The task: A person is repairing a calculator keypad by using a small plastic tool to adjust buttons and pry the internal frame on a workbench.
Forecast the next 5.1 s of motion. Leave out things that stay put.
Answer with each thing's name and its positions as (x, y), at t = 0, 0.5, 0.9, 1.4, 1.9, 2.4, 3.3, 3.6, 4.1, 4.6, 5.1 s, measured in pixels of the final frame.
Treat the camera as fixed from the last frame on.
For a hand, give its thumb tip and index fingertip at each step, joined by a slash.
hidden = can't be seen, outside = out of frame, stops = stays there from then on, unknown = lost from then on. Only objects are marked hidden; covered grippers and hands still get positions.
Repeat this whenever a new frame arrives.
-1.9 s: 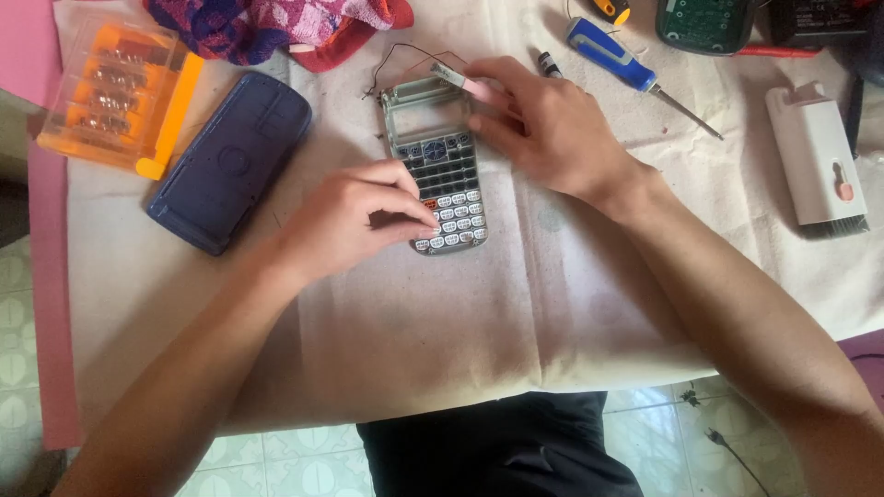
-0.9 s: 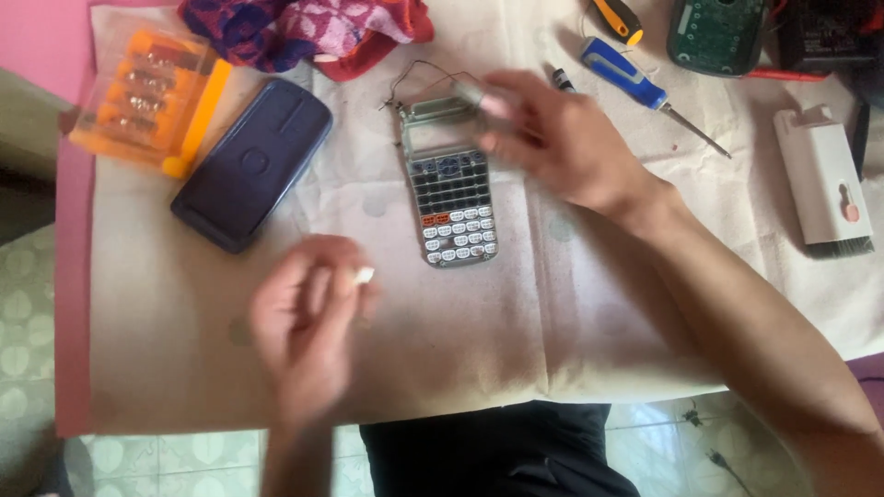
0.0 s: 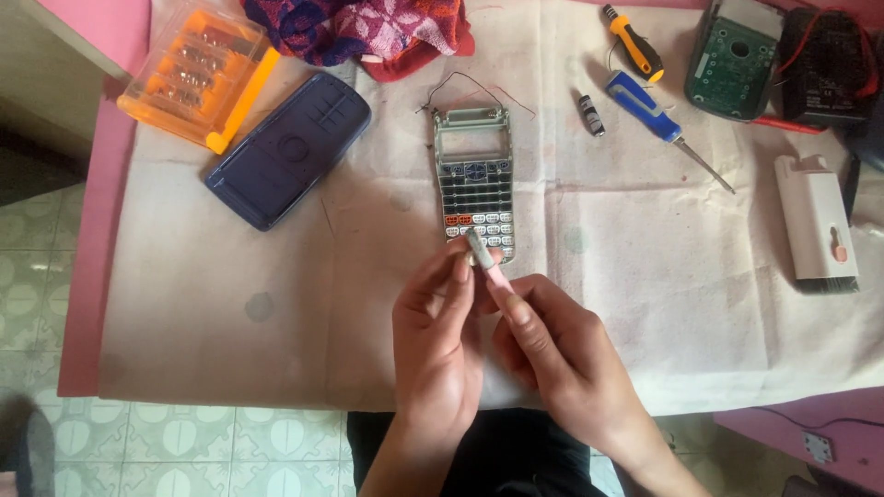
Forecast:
small pink-handled cleaning brush: (493, 272) (488, 283) (484, 316) (474, 304) (501, 323) (580, 315) (574, 326) (567, 328) (572, 336) stops
white calculator key: (470, 258) (467, 269) (451, 282) (445, 274) (435, 275) (468, 239) (464, 239) hidden hidden hidden hidden
left hand: (465, 268)/(475, 241) (475, 283)/(479, 255) (459, 291)/(477, 281) (451, 288)/(474, 280) (433, 281)/(450, 282) (469, 240)/(469, 231) (464, 256)/(465, 231) (465, 260)/(470, 236) (480, 247)/(482, 241) (479, 240)/(476, 238) (484, 234)/(474, 231)
right hand: (508, 303)/(491, 322) (507, 317)/(490, 334) (500, 346)/(484, 368) (489, 337)/(466, 340) (516, 351)/(501, 370) (590, 328)/(576, 371) (581, 334)/(579, 379) (579, 342)/(562, 372) (588, 351)/(568, 378) (589, 353)/(574, 388) (591, 351)/(576, 386)

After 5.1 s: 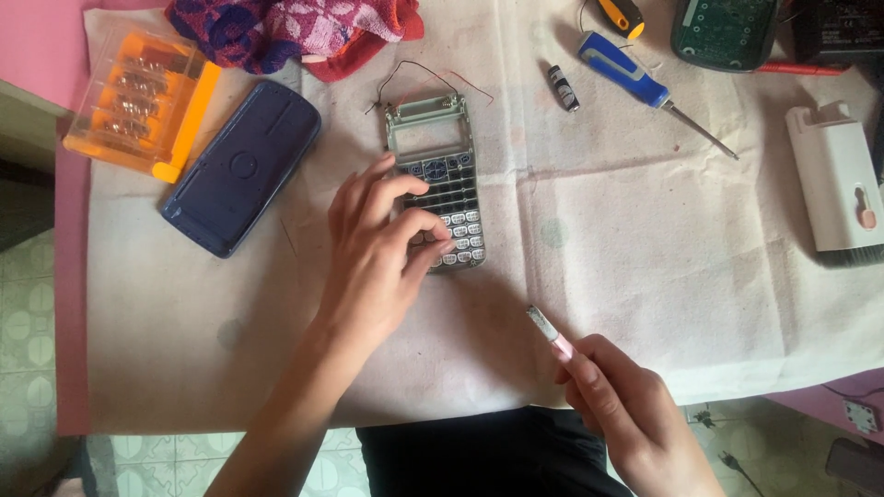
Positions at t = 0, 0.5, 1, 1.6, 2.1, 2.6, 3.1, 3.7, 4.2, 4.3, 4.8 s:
small pink-handled cleaning brush: (558, 344) (527, 297) (528, 320) (478, 448) (479, 448) (476, 420) (468, 399) (477, 370) (576, 322) (579, 320) (556, 339)
white calculator key: (449, 243) (498, 364) (483, 405) (442, 427) (442, 427) (442, 386) (434, 365) (437, 361) (447, 251) (447, 249) hidden
left hand: (451, 240)/(437, 239) (495, 370)/(490, 359) (475, 430)/(491, 388) (443, 437)/(454, 443) (443, 439)/(462, 433) (445, 399)/(454, 381) (436, 380)/(460, 382) (439, 367)/(436, 358) (444, 259)/(438, 246) (443, 259)/(439, 245) (449, 276)/(443, 236)
right hand: (575, 359)/(564, 396) (509, 350)/(511, 358) (497, 396)/(505, 383) (486, 482)/(464, 481) (489, 489)/(463, 478) (480, 454)/(468, 464) (476, 438)/(466, 449) (484, 405)/(476, 416) (582, 342)/(569, 376) (585, 338)/(571, 370) (568, 359)/(552, 381)

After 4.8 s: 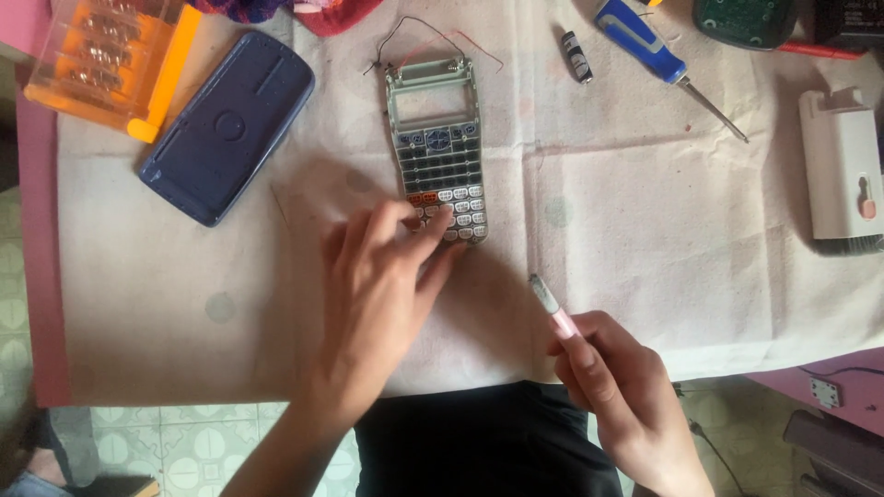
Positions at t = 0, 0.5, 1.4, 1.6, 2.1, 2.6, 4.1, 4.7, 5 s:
small pink-handled cleaning brush: (559, 320) (569, 302) (511, 227) (504, 235) (549, 225) (542, 348) (478, 372) (473, 361) (514, 315)
white calculator key: (464, 220) (464, 220) hidden hidden (457, 240) (474, 369) (444, 341) (433, 315) (467, 271)
left hand: (451, 253)/(447, 212) (461, 263)/(460, 223) (462, 226)/(461, 209) (457, 220)/(457, 213) (454, 234)/(446, 233) (466, 372)/(484, 338) (454, 357)/(452, 340) (442, 329)/(447, 315) (471, 284)/(459, 259)
right hand: (571, 341)/(553, 361) (574, 326)/(563, 358) (509, 249)/(492, 198) (501, 264)/(481, 211) (509, 262)/(497, 227) (488, 367)/(490, 362) (493, 396)/(486, 436) (490, 385)/(483, 420) (531, 335)/(534, 377)

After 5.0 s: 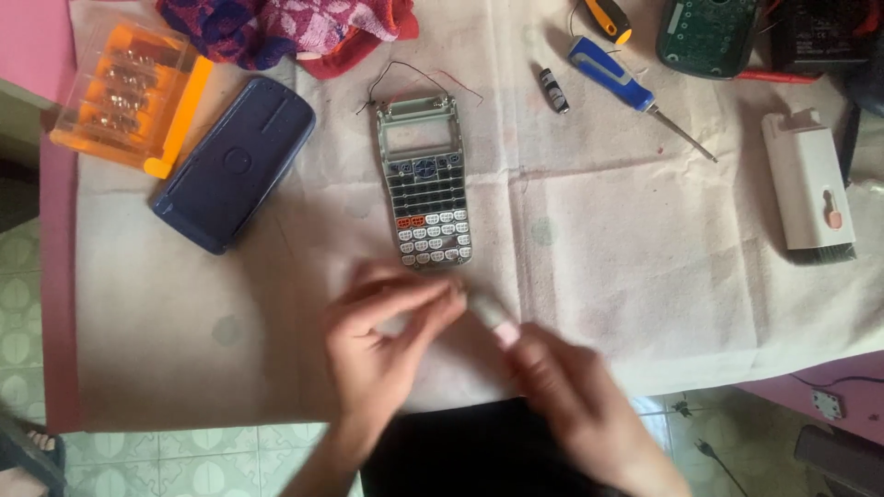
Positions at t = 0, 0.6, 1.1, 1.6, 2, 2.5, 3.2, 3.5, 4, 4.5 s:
small pink-handled cleaning brush: (503, 329) (563, 318) (551, 329) (546, 332) (550, 304) (550, 305) (495, 352) (447, 370) (453, 376) (475, 370)
white calculator key: (457, 287) (454, 239) (455, 239) hidden hidden hidden (448, 245) stops
white calculator key: (463, 239) (463, 239) (463, 239) (463, 239) (467, 239) (472, 238) (397, 309) (420, 339) (420, 347) (454, 353)
left hand: (460, 299)/(448, 276) (454, 246)/(452, 230) (453, 256)/(454, 236) (454, 252)/(461, 244) (450, 256)/(471, 242) (473, 241)/(471, 236) (386, 323)/(395, 295) (401, 362)/(388, 305) (406, 372)/(391, 326) (438, 381)/(418, 321)
right hand: (519, 347)/(525, 387) (571, 323)/(575, 377) (572, 341)/(562, 381) (565, 343)/(555, 383) (562, 315)/(547, 358) (567, 317)/(544, 357) (500, 361)/(486, 394) (461, 391)/(444, 403) (455, 394)/(458, 438) (479, 387)/(475, 424)

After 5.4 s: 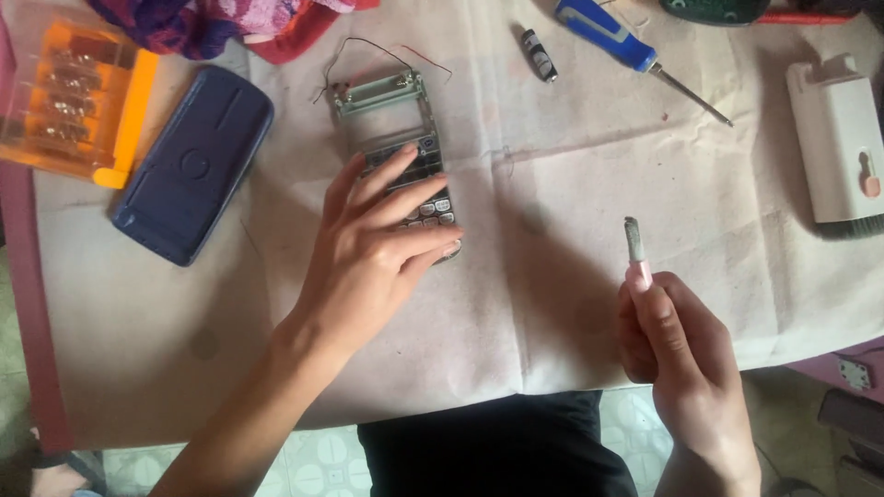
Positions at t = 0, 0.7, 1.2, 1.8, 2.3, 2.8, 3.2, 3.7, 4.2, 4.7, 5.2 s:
small pink-handled cleaning brush: (638, 271) (629, 276) (625, 285) (599, 297) (591, 297) (587, 303) (581, 304) (524, 358) (487, 385) (463, 400) (473, 382)
white calculator key: (456, 245) (456, 245) (456, 245) (456, 245) (456, 245) (460, 255) (463, 246) (398, 323) (419, 360) (435, 373) (441, 374)
left hand: (452, 241)/(459, 238) (429, 230)/(451, 226) (390, 242)/(446, 234) (353, 232)/(455, 228) (426, 230)/(453, 230) (456, 254)/(453, 247) (468, 246)/(453, 248) (387, 345)/(392, 311) (392, 382)/(401, 347) (432, 386)/(440, 381) (434, 392)/(452, 372)
right hand: (645, 280)/(638, 341) (637, 287)/(628, 343) (635, 297)/(626, 349) (610, 306)/(607, 353) (606, 310)/(602, 356) (598, 316)/(599, 358) (594, 317)/(599, 364) (527, 366)/(534, 414) (486, 394)/(493, 434) (474, 427)/(468, 436) (489, 410)/(474, 394)

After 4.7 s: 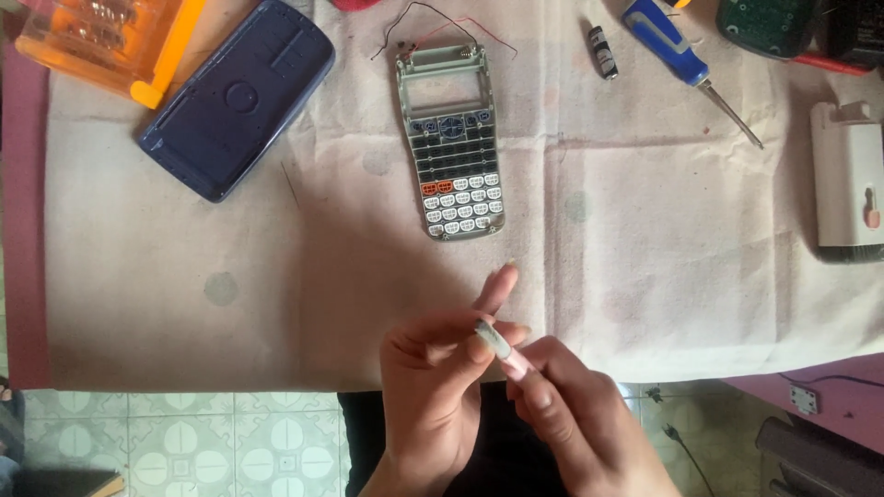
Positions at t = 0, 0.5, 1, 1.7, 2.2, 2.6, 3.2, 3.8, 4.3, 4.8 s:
small pink-handled cleaning brush: (511, 360) (516, 347) (494, 343) (646, 297) (636, 293) (641, 296) (638, 297) (632, 294) (516, 245) (524, 246)
white calculator key: (482, 333) (490, 334) (467, 323) (508, 212) (501, 212) stops
left hand: (500, 336)/(505, 333) (505, 341)/(517, 326) (475, 329)/(487, 310) (508, 215)/(509, 212) (503, 214)/(503, 203) (506, 218)/(500, 219) (502, 205)/(491, 205) (512, 203)/(500, 201) (468, 224)/(486, 202) (477, 218)/(477, 206)
right hand: (528, 383)/(508, 398) (534, 372)/(512, 359) (512, 373)/(487, 355) (654, 307)/(620, 336) (647, 304)/(614, 326) (652, 308)/(619, 330) (651, 312)/(615, 331) (639, 304)/(616, 333) (509, 281)/(509, 200) (515, 286)/(515, 206)

